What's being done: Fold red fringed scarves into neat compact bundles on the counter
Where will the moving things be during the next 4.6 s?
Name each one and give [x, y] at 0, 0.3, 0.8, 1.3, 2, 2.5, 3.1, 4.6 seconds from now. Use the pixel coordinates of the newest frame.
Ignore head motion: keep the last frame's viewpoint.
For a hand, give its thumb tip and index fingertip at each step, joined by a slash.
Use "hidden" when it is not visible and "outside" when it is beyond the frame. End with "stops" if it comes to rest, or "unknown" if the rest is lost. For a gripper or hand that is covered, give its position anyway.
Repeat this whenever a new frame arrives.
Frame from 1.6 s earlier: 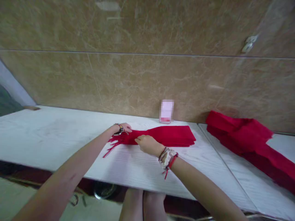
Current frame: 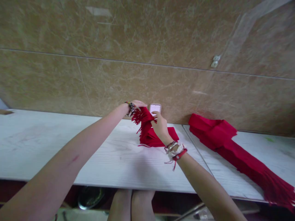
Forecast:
red fringed scarf: [150, 132] [159, 136] [163, 132] [163, 134] [161, 135] [159, 136] [159, 135] [155, 138]
left hand: [148, 106]/[146, 109] [163, 118]/[161, 116] [154, 134]/[155, 121] [150, 133]/[151, 122] [145, 134]/[149, 122] [151, 133]/[150, 127] [151, 132]/[146, 128] [142, 139]/[142, 136]
right hand: [153, 121]/[150, 113] [171, 130]/[170, 126] [173, 124]/[173, 121] [175, 131]/[176, 128] [171, 133]/[172, 126] [170, 131]/[170, 121] [175, 131]/[170, 123] [146, 128]/[144, 123]

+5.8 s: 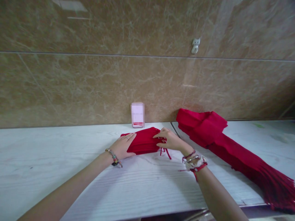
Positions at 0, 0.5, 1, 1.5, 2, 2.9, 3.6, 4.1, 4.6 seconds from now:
red fringed scarf: [144, 141] [147, 140] [140, 139] [139, 140] [137, 139] [130, 151] [109, 152] [104, 153] [100, 151]
left hand: [135, 154]/[137, 136] [135, 152]/[140, 135] [130, 145]/[136, 130] [129, 147]/[137, 131] [127, 139]/[131, 128] [91, 148]/[102, 137] [56, 166]/[71, 147] [73, 155]/[81, 141] [108, 157]/[111, 148]
right hand: [156, 144]/[152, 139] [170, 137]/[165, 139] [148, 142]/[142, 134] [154, 138]/[148, 130] [148, 146]/[153, 135] [178, 133]/[168, 129] [174, 140]/[167, 140] [179, 145]/[171, 144] unknown

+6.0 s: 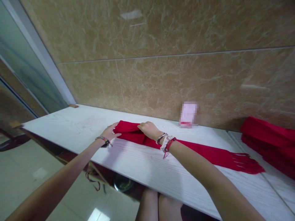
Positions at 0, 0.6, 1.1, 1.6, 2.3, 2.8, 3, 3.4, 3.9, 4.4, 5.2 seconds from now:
red fringed scarf: [159, 141] [169, 144] [165, 142] [160, 140] [162, 140] stops
left hand: [121, 133]/[119, 123] [131, 140]/[131, 130] [149, 143]/[151, 133] [155, 154]/[169, 144] [163, 149]/[175, 139] [161, 149]/[176, 144] [159, 150]/[173, 145] [160, 155]/[175, 147] [179, 151]/[184, 149] [192, 153]/[193, 154] [190, 154]/[195, 156]
right hand: [141, 129]/[140, 129] [219, 139]/[209, 139] [229, 160]/[218, 148] [242, 159]/[225, 153] [259, 158]/[243, 149] [258, 163]/[243, 154] [251, 163]/[239, 156] [258, 163]/[244, 154] [251, 169]/[237, 156] unknown

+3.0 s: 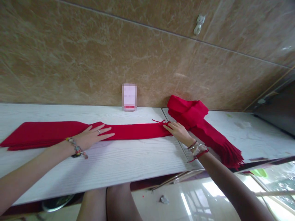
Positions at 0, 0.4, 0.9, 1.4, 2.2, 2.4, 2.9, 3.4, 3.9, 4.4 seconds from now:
red fringed scarf: [94, 133] [95, 132] [96, 132] [98, 131] [94, 132] [95, 133] [96, 131] [99, 131] [102, 132] [104, 130]
left hand: [95, 143]/[113, 132] [99, 148]/[116, 133] [118, 137]/[124, 133] [130, 134]/[133, 135] [127, 136]/[133, 136] [135, 139]/[138, 132] [135, 141]/[139, 130] unknown

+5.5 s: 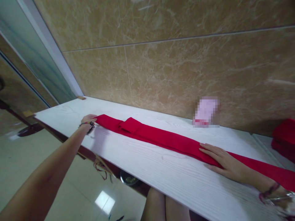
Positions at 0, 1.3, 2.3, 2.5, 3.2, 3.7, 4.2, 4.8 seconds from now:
red fringed scarf: [159, 137] [158, 137] [169, 138] [170, 139] [173, 141] stops
right hand: [206, 166]/[197, 150] [181, 154]/[173, 145] [155, 140]/[145, 138] [154, 140]/[145, 138] [150, 142]/[143, 139] [127, 135]/[129, 135] [122, 132]/[124, 132] [125, 131]/[124, 131]

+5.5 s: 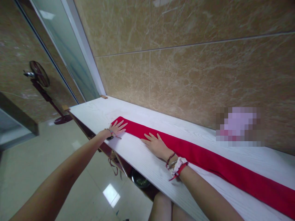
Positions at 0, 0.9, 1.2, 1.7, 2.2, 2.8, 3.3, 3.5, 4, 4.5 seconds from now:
red fringed scarf: [191, 152] [194, 157] [194, 157] [202, 160] [217, 171] [262, 197] stops
left hand: [122, 132]/[126, 126] [135, 141]/[141, 136] [170, 149]/[174, 140] [177, 152]/[181, 150] [175, 157]/[183, 155] [187, 169]/[195, 163] [186, 168]/[193, 161] [179, 164]/[184, 158] [162, 155]/[167, 150] [177, 168]/[181, 156]
right hand: [147, 145]/[141, 140] [236, 179]/[231, 164] [217, 175]/[209, 163] [221, 171]/[208, 162] [223, 182]/[211, 172] [227, 181]/[214, 166] [265, 197]/[253, 179] outside [290, 210]/[273, 192] [237, 179]/[231, 162]

